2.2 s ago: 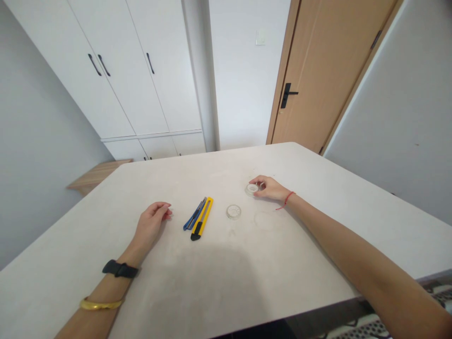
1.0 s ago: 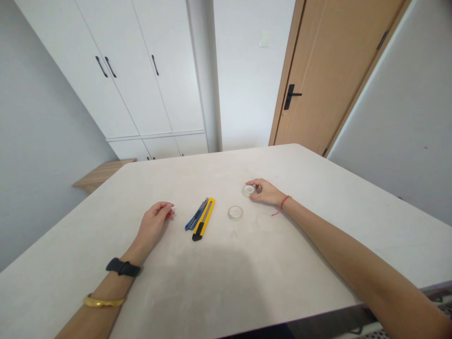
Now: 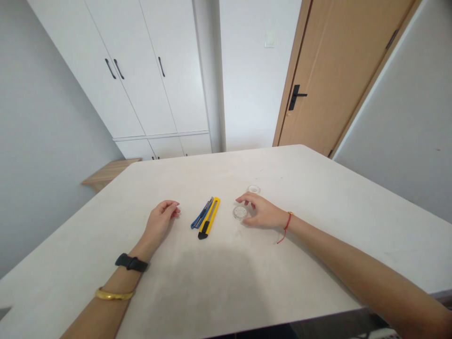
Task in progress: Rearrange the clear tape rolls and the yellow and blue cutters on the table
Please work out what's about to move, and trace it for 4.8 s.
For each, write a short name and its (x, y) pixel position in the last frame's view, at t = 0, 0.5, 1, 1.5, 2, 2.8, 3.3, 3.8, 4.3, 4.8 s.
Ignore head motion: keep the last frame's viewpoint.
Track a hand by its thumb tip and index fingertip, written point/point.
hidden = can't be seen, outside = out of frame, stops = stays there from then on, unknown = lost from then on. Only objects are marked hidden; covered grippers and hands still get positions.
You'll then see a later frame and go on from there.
clear tape roll: (240, 212) (241, 211) (256, 186) stops
right hand: (245, 221)/(237, 202) (241, 222)/(237, 208) (256, 190)/(253, 182) (255, 192)/(252, 183) stops

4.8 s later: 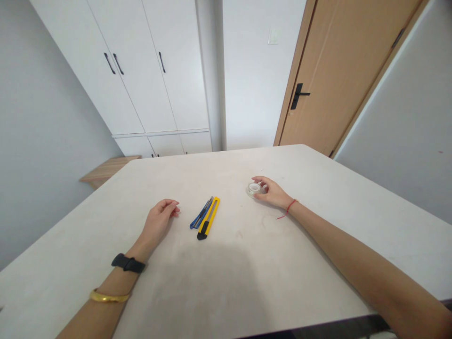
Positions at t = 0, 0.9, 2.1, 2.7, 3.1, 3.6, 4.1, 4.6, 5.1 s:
yellow cutter: (209, 218) (209, 218) (217, 222) (269, 222) stops
blue cutter: (201, 215) (201, 215) (201, 215) (201, 215) (201, 215) (202, 214) (202, 214) (239, 224) (260, 227)
left hand: (180, 201)/(178, 204) (179, 201)/(178, 204) (186, 208)/(187, 209) (186, 209)/(188, 209) (193, 220)/(200, 208) (198, 228)/(205, 213) (196, 228)/(206, 215) (242, 246)/(245, 230) (270, 252)/(267, 231)
right hand: (255, 195)/(252, 181) (254, 195)/(252, 180) (219, 257)/(211, 230) (280, 247)/(269, 230) (282, 248)/(270, 230) (282, 248)/(271, 229) (282, 247)/(270, 223) (277, 217)/(270, 196) (285, 254)/(267, 213)

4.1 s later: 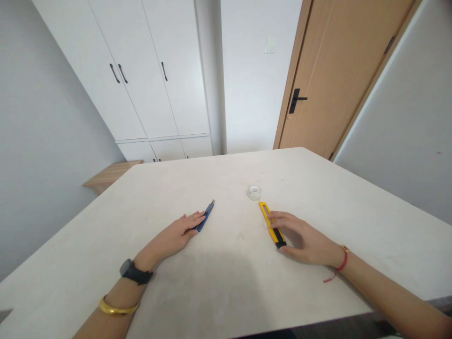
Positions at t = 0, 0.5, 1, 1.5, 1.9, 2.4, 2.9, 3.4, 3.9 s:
blue cutter: (204, 217) (241, 226) (261, 228) stops
left hand: (198, 230)/(208, 217) (243, 248)/(247, 232) (271, 253)/(267, 233) (273, 253)/(270, 234) (273, 252)/(271, 233) (265, 246)/(261, 223) (177, 200)/(175, 202) (162, 202)/(158, 203) (172, 205)/(169, 208)
right hand: (282, 247)/(271, 225) (277, 218)/(270, 198) (286, 255)/(268, 215) (284, 254)/(267, 216) (284, 254)/(267, 216) (282, 237)/(271, 208) (270, 192)/(270, 187) (271, 195)/(272, 192) (263, 197)/(264, 188)

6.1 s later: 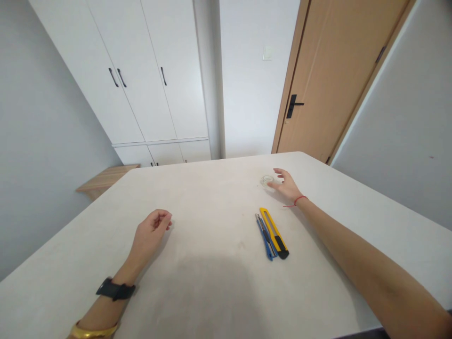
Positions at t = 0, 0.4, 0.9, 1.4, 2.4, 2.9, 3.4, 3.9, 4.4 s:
yellow cutter: (273, 233) (273, 230) (276, 225) (283, 202) stops
blue cutter: (266, 237) (266, 237) (269, 233) (277, 207) stops
right hand: (267, 183)/(271, 171) (274, 253)/(262, 222) (277, 252)/(263, 233) (282, 222)/(272, 208) (285, 221)/(275, 200) (283, 221)/(276, 203) (279, 218)/(272, 210) (287, 219)/(278, 199) (287, 218)/(278, 203)

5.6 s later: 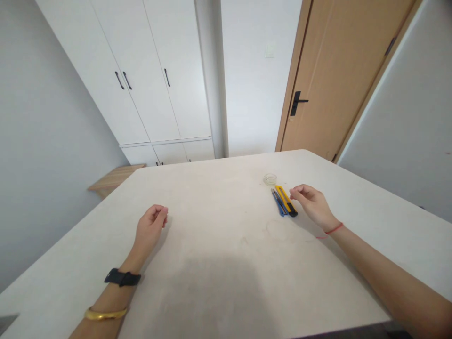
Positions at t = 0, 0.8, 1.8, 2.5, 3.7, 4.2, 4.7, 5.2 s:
left hand: (168, 208)/(166, 216) (168, 208)/(165, 212) (168, 209)/(166, 212) (167, 209)/(166, 213) (167, 210)/(167, 213) (168, 209)/(167, 214) (168, 212)/(167, 206) (174, 212)/(169, 209)

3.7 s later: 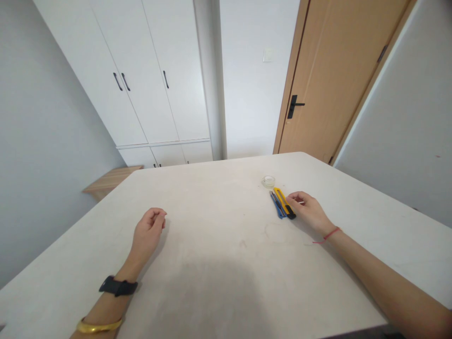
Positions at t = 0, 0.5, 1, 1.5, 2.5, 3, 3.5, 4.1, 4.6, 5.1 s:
left hand: (165, 213)/(165, 216) (166, 212)/(165, 217) (166, 215)/(165, 209) (172, 214)/(167, 211) (175, 215)/(169, 212) (176, 215)/(169, 214) (176, 215)/(169, 216) (175, 215)/(168, 216) (173, 214)/(167, 215) (170, 215)/(168, 214)

